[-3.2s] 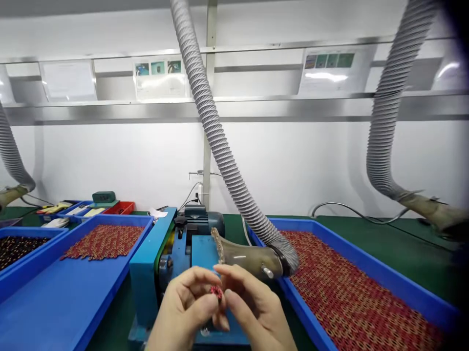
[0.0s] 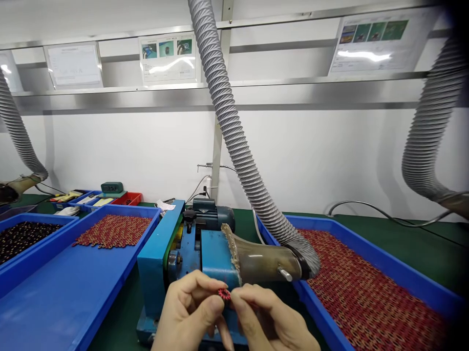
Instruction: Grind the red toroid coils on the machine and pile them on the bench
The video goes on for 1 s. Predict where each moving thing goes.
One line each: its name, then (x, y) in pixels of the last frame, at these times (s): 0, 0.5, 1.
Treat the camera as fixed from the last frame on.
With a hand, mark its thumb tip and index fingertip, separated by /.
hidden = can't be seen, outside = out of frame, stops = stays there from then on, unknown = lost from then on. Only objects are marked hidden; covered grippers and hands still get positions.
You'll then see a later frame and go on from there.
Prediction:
red toroid coil: (224, 295) (225, 300) (227, 308)
left hand: (228, 293)/(226, 293) (237, 307)/(228, 299) (233, 314)/(231, 307)

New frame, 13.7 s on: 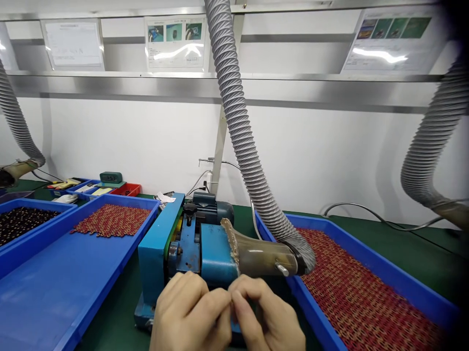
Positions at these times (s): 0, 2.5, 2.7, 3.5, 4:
right hand: (233, 286)/(230, 309) (234, 281)/(236, 318) unknown

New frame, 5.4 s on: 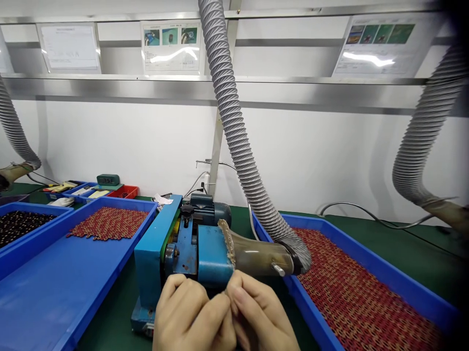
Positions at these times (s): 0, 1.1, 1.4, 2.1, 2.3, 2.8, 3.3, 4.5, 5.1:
red toroid coil: hidden (212, 309) (210, 305) (207, 294) (217, 284) (214, 284) (208, 288) (203, 294) (204, 291)
left hand: (212, 292)/(229, 307) (214, 300)/(227, 313) (218, 290)/(222, 302) (185, 266)/(188, 285) (206, 293)/(209, 283) (210, 291)/(220, 289) (186, 260)/(187, 265) (186, 263)/(183, 274) (191, 266)/(193, 280)
right hand: (235, 281)/(236, 321) (232, 301)/(228, 308) (244, 275)/(240, 292) (210, 288)/(208, 286) (221, 280)/(217, 274) (215, 281)/(214, 272) (210, 290)/(211, 281) (207, 287)/(204, 286) (207, 284)/(206, 280)

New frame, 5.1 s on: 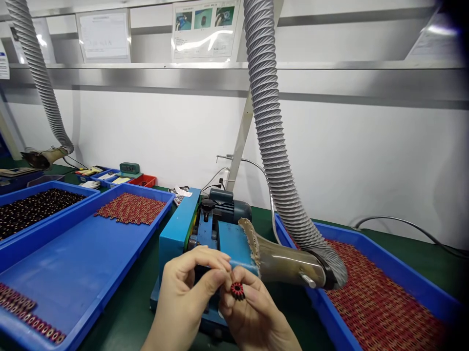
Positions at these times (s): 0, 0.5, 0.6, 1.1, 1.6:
left hand: (221, 262)/(225, 277) (236, 297)/(246, 281) (237, 293)/(249, 293) (236, 279)/(239, 268) (223, 262)/(224, 257)
right hand: (242, 285)/(237, 279) (232, 286)/(240, 257) (231, 288)/(239, 264) (242, 287)/(243, 280) (241, 285)/(241, 279)

